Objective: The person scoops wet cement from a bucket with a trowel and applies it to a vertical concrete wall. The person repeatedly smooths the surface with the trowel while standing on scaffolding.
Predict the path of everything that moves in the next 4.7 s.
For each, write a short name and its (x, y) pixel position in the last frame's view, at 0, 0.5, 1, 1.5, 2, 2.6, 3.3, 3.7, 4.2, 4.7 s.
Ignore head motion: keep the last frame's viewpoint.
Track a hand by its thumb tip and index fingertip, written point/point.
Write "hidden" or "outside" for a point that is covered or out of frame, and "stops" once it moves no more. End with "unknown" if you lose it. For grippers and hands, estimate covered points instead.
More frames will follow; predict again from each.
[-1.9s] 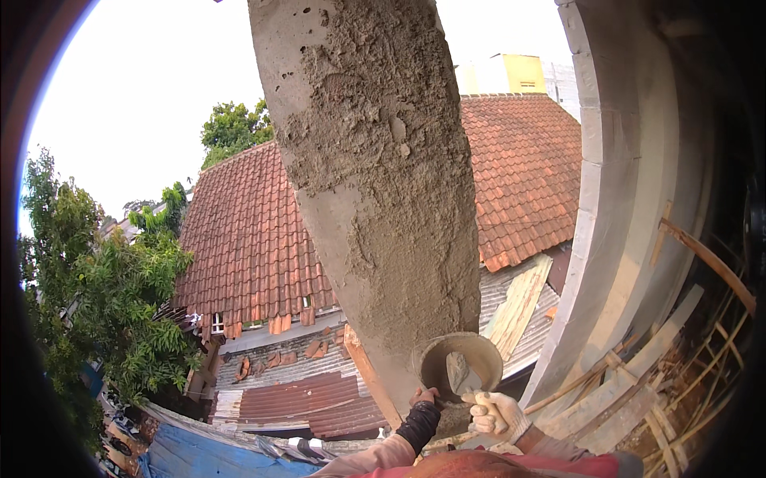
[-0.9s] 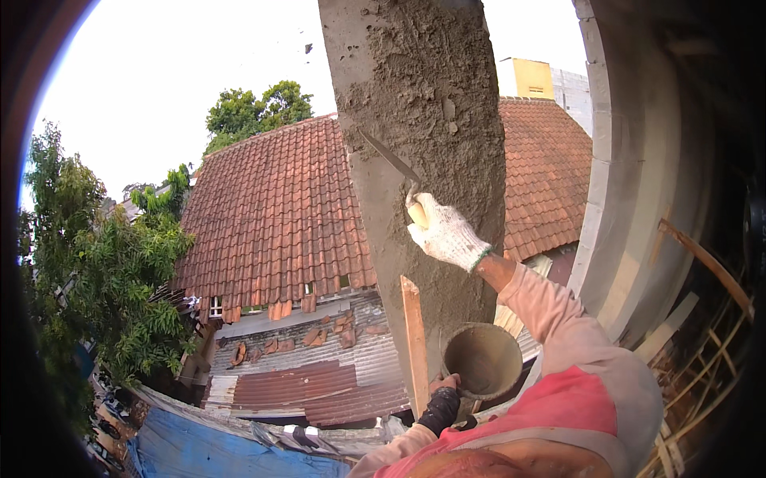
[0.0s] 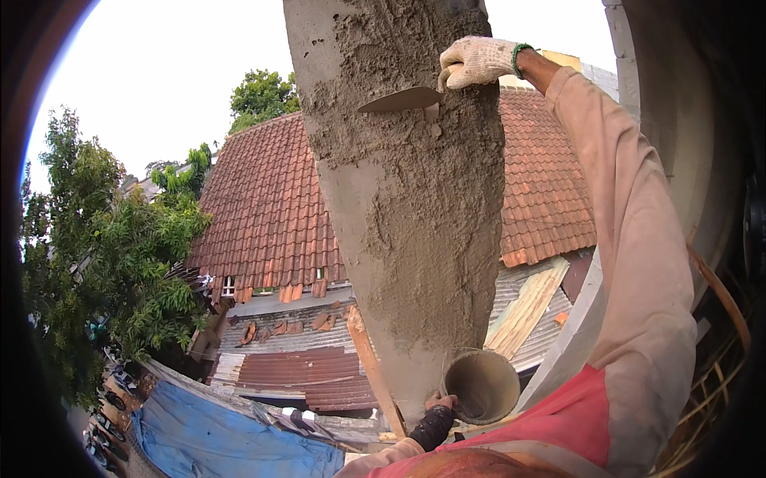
round cement bucket: (481, 387) (487, 369) (484, 367) (477, 369) (475, 378) (475, 384) (465, 386) (501, 382) (496, 373) (492, 358)
steel trowel with wooden handle: (421, 96) outside (429, 16) (456, 42) (483, 72) (511, 160) (494, 381) (497, 407) (521, 355) (504, 361)
left hand: (458, 400)/(440, 392) (467, 387)/(448, 385) (465, 385)/(448, 385) (459, 389)/(444, 390) (454, 400)/(436, 399) (452, 401)/(434, 394) (436, 398)/(425, 385) (465, 390)/(457, 371) (463, 384)/(457, 364) (458, 366)/(457, 352)
right hand: (457, 79)/(457, 75) outside outside outside (491, 106)/(483, 114) (547, 180)/(555, 165) (516, 395)/(521, 397) (512, 415)/(514, 411) (524, 386)/(528, 382) (520, 382)/(523, 376)

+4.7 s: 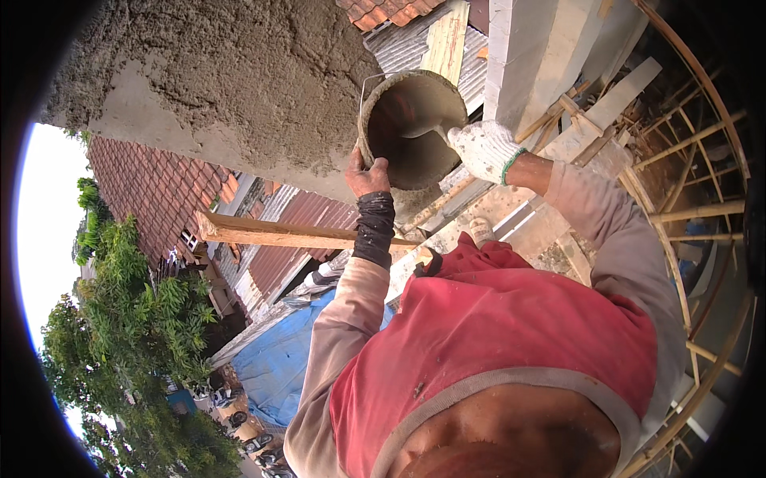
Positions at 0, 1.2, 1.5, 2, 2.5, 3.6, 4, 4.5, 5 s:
round cement bucket: (414, 129) (409, 141) (390, 150) (394, 171) (409, 176) (413, 162) (416, 150) (418, 146) (427, 143)
steel trowel with wooden handle: (429, 127) (408, 180) (356, 42) outside (251, 38) hidden outside hidden hidden
left hand: (380, 158)/(370, 143) (382, 174)/(363, 164) (374, 186)/(359, 181) (379, 209)/(369, 203) (391, 210)/(373, 206) (408, 193)/(388, 199) (408, 181)/(389, 189) (412, 179)/(397, 189) (420, 174)/(405, 179)
right hand: (462, 143)/(462, 134) (434, 177)/(425, 193) (410, 119)/(377, 105) (300, 48)/(299, 10) (313, 34)/(314, 5) unknown

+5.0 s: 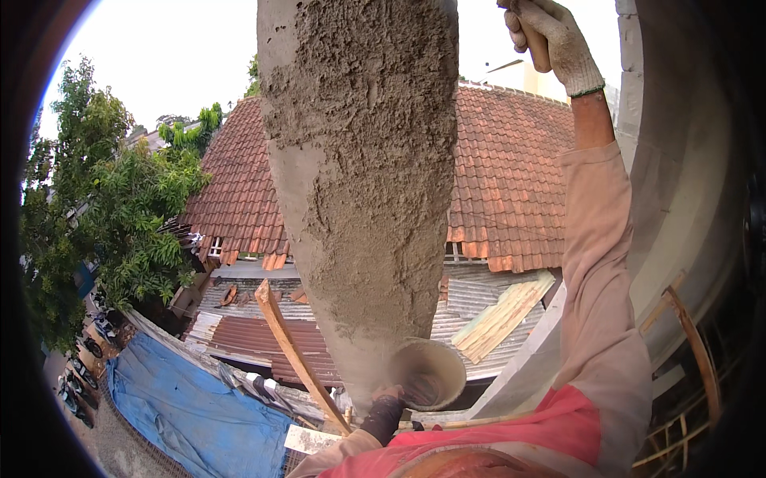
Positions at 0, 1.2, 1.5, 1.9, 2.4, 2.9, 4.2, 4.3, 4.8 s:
round cement bucket: (426, 375) (431, 379) (417, 381) (408, 393) (410, 397) (404, 399) (408, 405) (411, 404) (381, 414)
steel trowel with wooden handle: (515, 4) (485, 46) (441, 110) (398, 242) (388, 152) (419, 119) hidden hidden (432, 389)
left hand: (402, 391)/(390, 386) (406, 393)/(398, 393) (394, 392)/(385, 388) (382, 404)/(375, 403) (381, 408)/(381, 399) (377, 408)/(375, 401) (374, 412)/(364, 400) (375, 410)/(368, 400) (354, 421)/(351, 414)
right hand: (516, 3)/(505, 3) (513, 69)/(525, 63) (483, 133)/(494, 123) (431, 237)/(436, 224) (417, 153)/(431, 149) (445, 127)/(457, 119) (472, 169)/(484, 152) (471, 188)/(479, 171) (447, 399)/(454, 393)

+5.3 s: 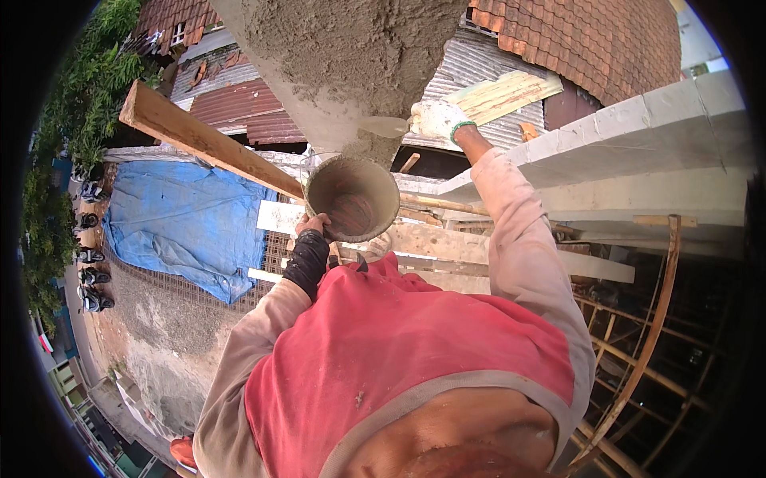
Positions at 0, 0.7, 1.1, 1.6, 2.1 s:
round cement bucket: (352, 198) (365, 185) (364, 183) (369, 179) (379, 185)
steel trowel with wooden handle: (396, 125) (420, 20) (429, 24) outside (509, 60)
left hand: (327, 221)/(319, 213) (339, 205)/(329, 203) (341, 208)/(322, 203) (347, 201)/(327, 198) (351, 208)/(344, 195)
right hand: (415, 126)/(418, 118) (468, 24)/(472, 14) (511, 61)/(494, 34) (531, 38)/(515, 13) (525, 116)/(533, 103)

